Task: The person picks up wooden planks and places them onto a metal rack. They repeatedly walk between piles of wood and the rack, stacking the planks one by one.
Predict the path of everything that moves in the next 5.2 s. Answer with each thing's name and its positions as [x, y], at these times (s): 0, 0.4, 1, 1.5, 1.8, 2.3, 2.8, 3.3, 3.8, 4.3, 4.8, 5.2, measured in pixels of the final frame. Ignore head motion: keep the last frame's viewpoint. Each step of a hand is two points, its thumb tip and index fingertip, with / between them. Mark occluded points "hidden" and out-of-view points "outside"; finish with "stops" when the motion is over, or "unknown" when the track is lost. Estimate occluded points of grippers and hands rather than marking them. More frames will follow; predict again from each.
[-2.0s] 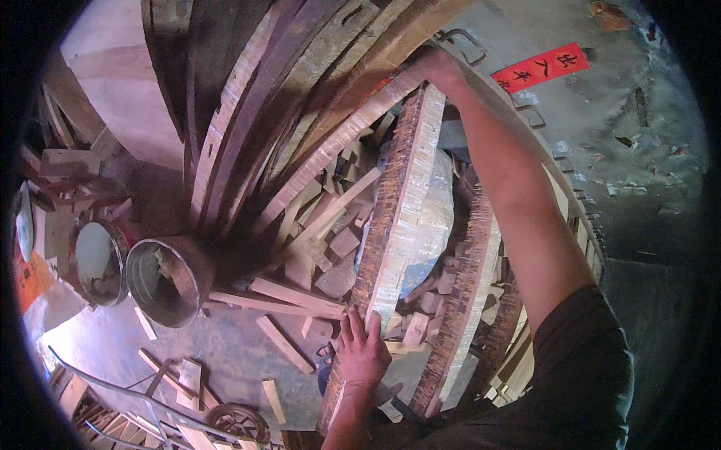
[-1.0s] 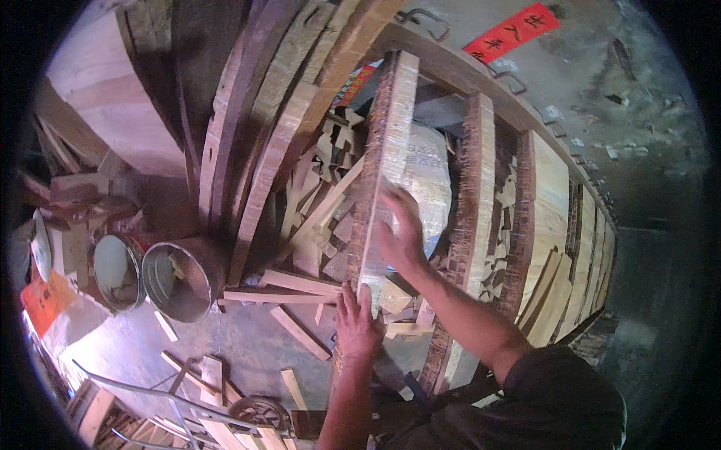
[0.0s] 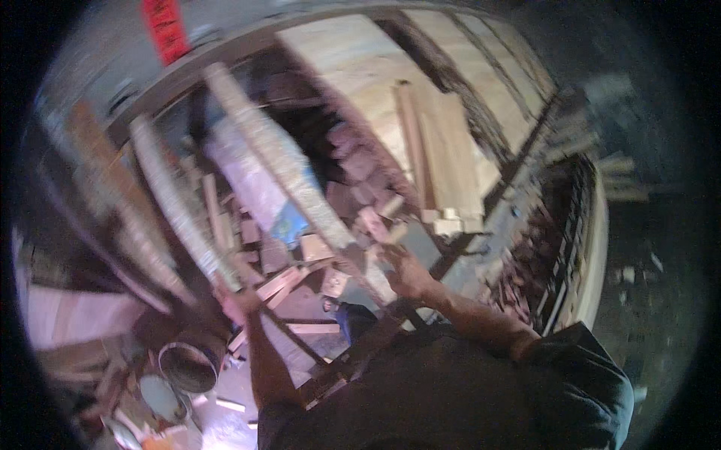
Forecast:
pale wooden plank with knots: [412, 146] [418, 154] [424, 170] [325, 245] [311, 255] [303, 258] [268, 261] [288, 261] [293, 242] [298, 236] stops
narrow pale wooden plank: [429, 148] [429, 148] [429, 148] [429, 148] [429, 148] [429, 148] [429, 148] [429, 148] [422, 144] [421, 149] [349, 239] [338, 264]
left hand: [242, 279]/[217, 272] [244, 289]/[211, 287] [359, 228]/[349, 220] [286, 238]/[292, 231] [271, 251]/[271, 250] [257, 269]/[261, 253] [265, 273]/[255, 253] [275, 272]/[261, 267] [250, 287]/[245, 286] [227, 313]/[206, 320] [319, 265]/[319, 236] [307, 296]/[302, 279]
right hand: [390, 273]/[382, 251] [440, 204]/[456, 179] [473, 231]/[431, 211] [394, 243]/[377, 241] [374, 204]/[362, 216] [375, 232]/[366, 217] [369, 229]/[363, 224] [373, 229]/[369, 222] [417, 215]/[418, 187] [442, 212]/[418, 186] [414, 262]/[378, 256] [430, 210]/[442, 191]

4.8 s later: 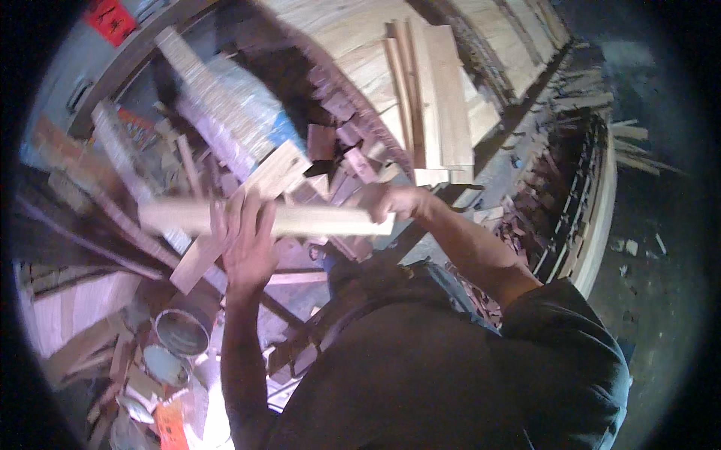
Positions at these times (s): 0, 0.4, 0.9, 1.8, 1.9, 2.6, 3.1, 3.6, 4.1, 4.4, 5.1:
narrow pale wooden plank: [270, 218] [280, 235] [256, 219] [236, 212] stops
slim pale wooden plank: [422, 96] [422, 96] [429, 103] [248, 197] [284, 203] [250, 229] stops
wide pale wooden plank: [451, 96] [451, 96] [451, 96] [451, 96] [451, 96] [442, 89] [430, 101] [287, 247] [272, 250] [271, 250] [333, 255]
left hand: [272, 232]/[265, 202] [273, 259]/[264, 242] [254, 250]/[239, 231] [241, 212]/[241, 187] [214, 218]/[211, 202] [215, 202]/[206, 187] [283, 203]/[262, 185] [222, 286]/[224, 273] [222, 307]/[218, 300] [218, 304]/[220, 300] [241, 302]/[225, 278]
right hand: [383, 223]/[343, 214] [411, 157]/[425, 135] [431, 153]/[435, 128] [368, 152]/[352, 147] [374, 143]/[362, 146] [446, 146]/[468, 129] [435, 156]/[432, 144] [350, 203]/[344, 185] [350, 202]/[344, 180] [347, 205]/[339, 181] [436, 247]/[436, 224]

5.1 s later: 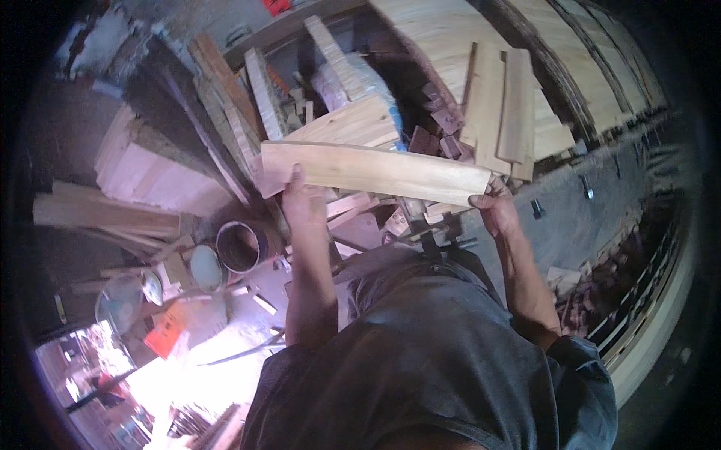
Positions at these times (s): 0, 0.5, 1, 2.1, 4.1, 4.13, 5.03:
wide pale wooden plank: [377, 170] [552, 263] [586, 316] [588, 403] [699, 229] [699, 229] hidden
left hand: [296, 170]/[296, 158] [464, 178]/[503, 168] [576, 263]/[582, 274] [549, 313]/[546, 302] [655, 157]/[652, 153] [658, 152]/[655, 148] [664, 141]/[660, 138]
right hand: [469, 199]/[473, 178] [515, 303]/[531, 283] [527, 328]/[522, 319] [570, 384]/[571, 381] [668, 225]/[668, 226] [668, 223]/[668, 224] [680, 138]/[679, 137]

